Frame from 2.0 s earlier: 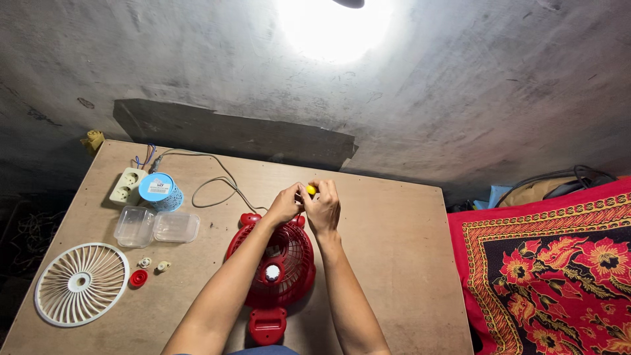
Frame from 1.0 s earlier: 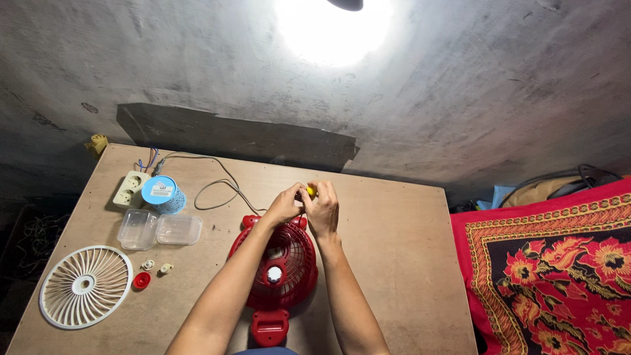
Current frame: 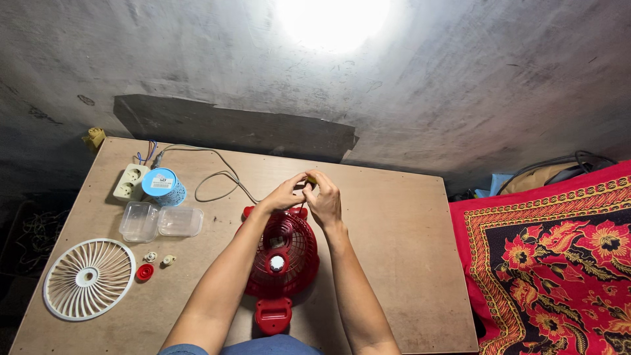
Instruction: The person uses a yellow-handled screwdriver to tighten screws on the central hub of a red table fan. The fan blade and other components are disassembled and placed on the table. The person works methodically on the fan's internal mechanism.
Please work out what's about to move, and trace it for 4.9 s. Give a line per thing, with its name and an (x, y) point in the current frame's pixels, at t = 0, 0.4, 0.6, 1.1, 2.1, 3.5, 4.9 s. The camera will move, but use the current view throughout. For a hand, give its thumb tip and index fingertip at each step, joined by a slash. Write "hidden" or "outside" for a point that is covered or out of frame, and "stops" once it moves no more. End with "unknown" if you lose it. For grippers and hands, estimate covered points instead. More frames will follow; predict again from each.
left hand: (309, 196)/(313, 174) (307, 194)/(307, 182) (309, 195)/(306, 181) (308, 194)/(310, 186) (305, 195)/(304, 184) (305, 194)/(313, 186) (308, 192)/(301, 182)

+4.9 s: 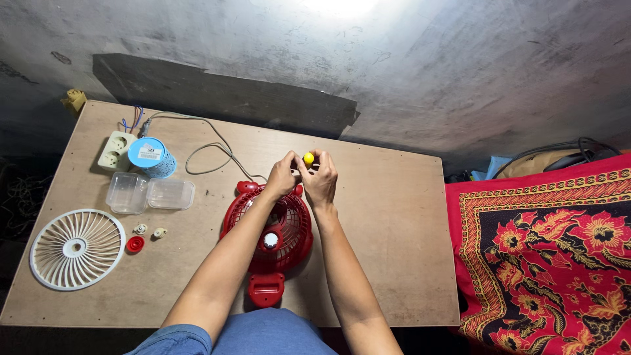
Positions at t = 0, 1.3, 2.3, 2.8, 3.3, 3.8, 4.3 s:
yellow-handled screwdriver: (306, 165) (247, 148) (248, 157) (249, 168) (245, 162) stops
red table fan body: (268, 235) (258, 229) (249, 226) (248, 238) stops
left hand: (304, 173)/(298, 162) (255, 174)/(258, 170) (252, 180)/(252, 181) (254, 181)/(258, 170) (253, 173)/(250, 164) (252, 181)/(258, 168) (251, 173)/(253, 159)
right hand: (298, 158)/(311, 154) (244, 145)/(252, 121) (237, 145)/(255, 155) (245, 158)/(240, 146) (223, 151)/(246, 149) (243, 168)/(246, 148) (238, 151)/(251, 151)

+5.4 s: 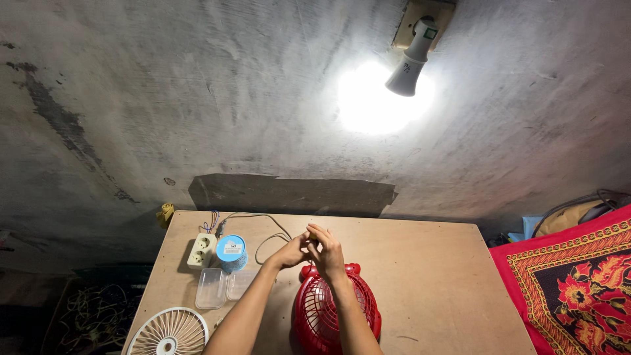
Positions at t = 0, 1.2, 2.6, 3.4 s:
right hand: (308, 243)/(308, 228) (310, 231)/(321, 219) (311, 238)/(311, 219) (310, 235)/(310, 221)

